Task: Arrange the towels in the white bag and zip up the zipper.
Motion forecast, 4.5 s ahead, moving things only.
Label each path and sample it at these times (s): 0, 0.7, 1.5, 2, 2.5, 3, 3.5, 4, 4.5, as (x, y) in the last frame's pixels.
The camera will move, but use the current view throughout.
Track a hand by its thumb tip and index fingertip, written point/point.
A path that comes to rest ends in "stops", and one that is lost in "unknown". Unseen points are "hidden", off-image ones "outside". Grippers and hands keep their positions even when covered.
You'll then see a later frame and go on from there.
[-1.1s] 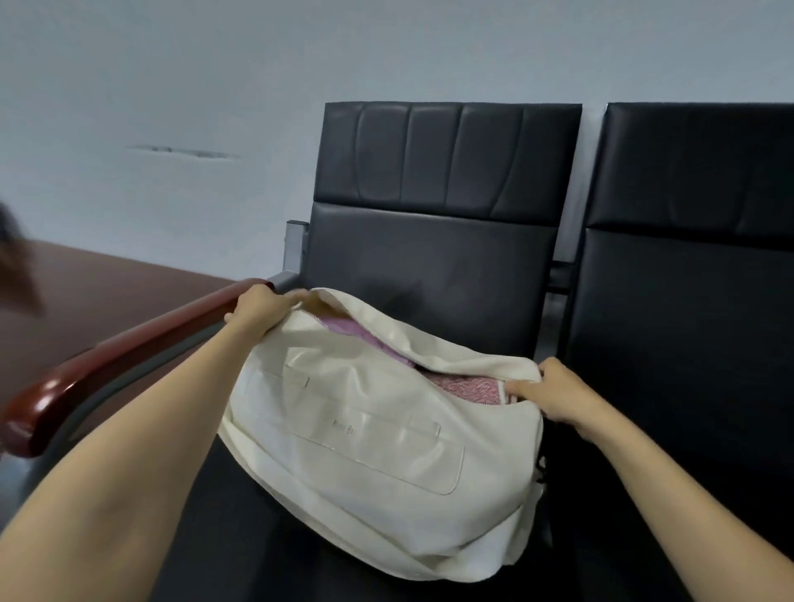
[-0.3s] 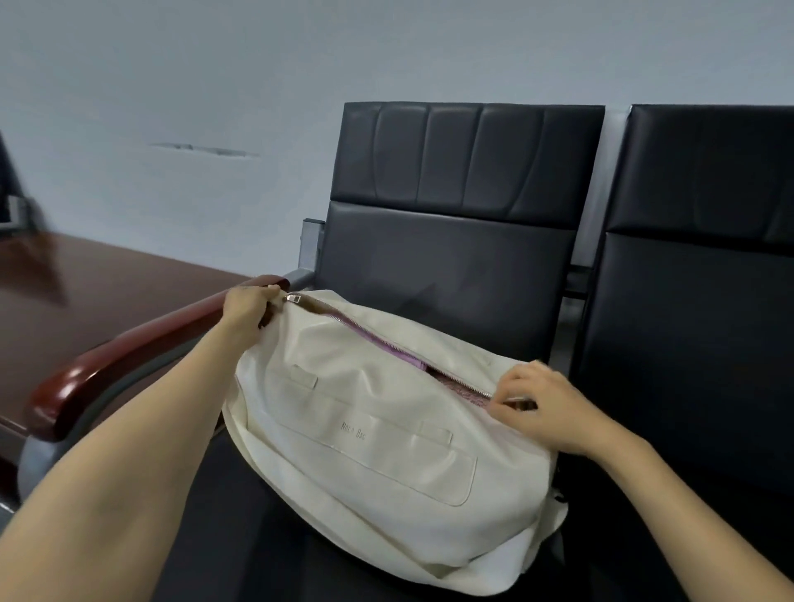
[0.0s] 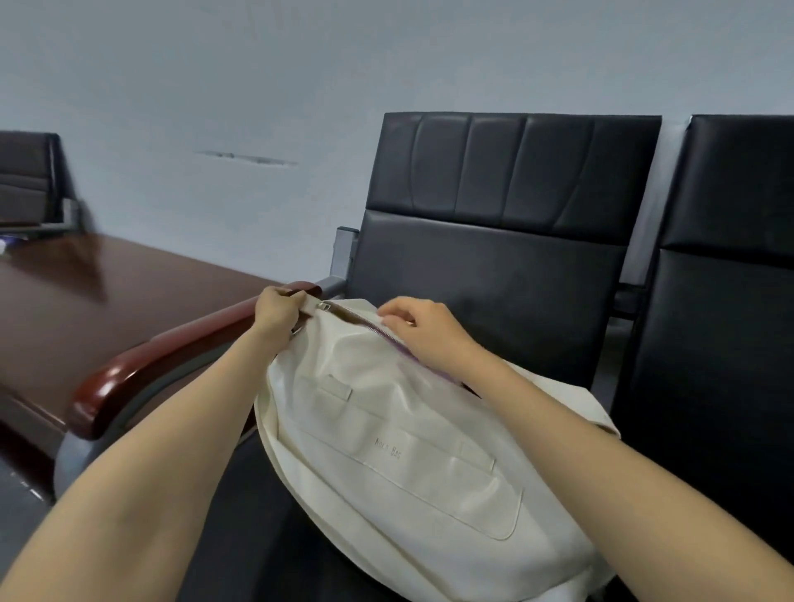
white leather bag: (424, 454) (422, 456) (435, 453) (431, 456) (430, 447) (426, 412) (431, 434) stops
left hand: (302, 294)/(300, 296) (301, 293)/(298, 293) (307, 303)/(303, 298) (408, 343)/(405, 334) (452, 338)/(458, 330) (457, 303)/(454, 309) (403, 346)/(390, 325) (398, 321)/(387, 328) (401, 328)/(392, 324)
right hand: (387, 317)/(375, 318) (320, 303)/(331, 314) (419, 324)/(429, 333) (421, 320)/(436, 325) (527, 335)/(532, 343) (594, 318)/(605, 329) (536, 375)/(551, 363) (536, 368)/(545, 390) (547, 391)/(545, 400)

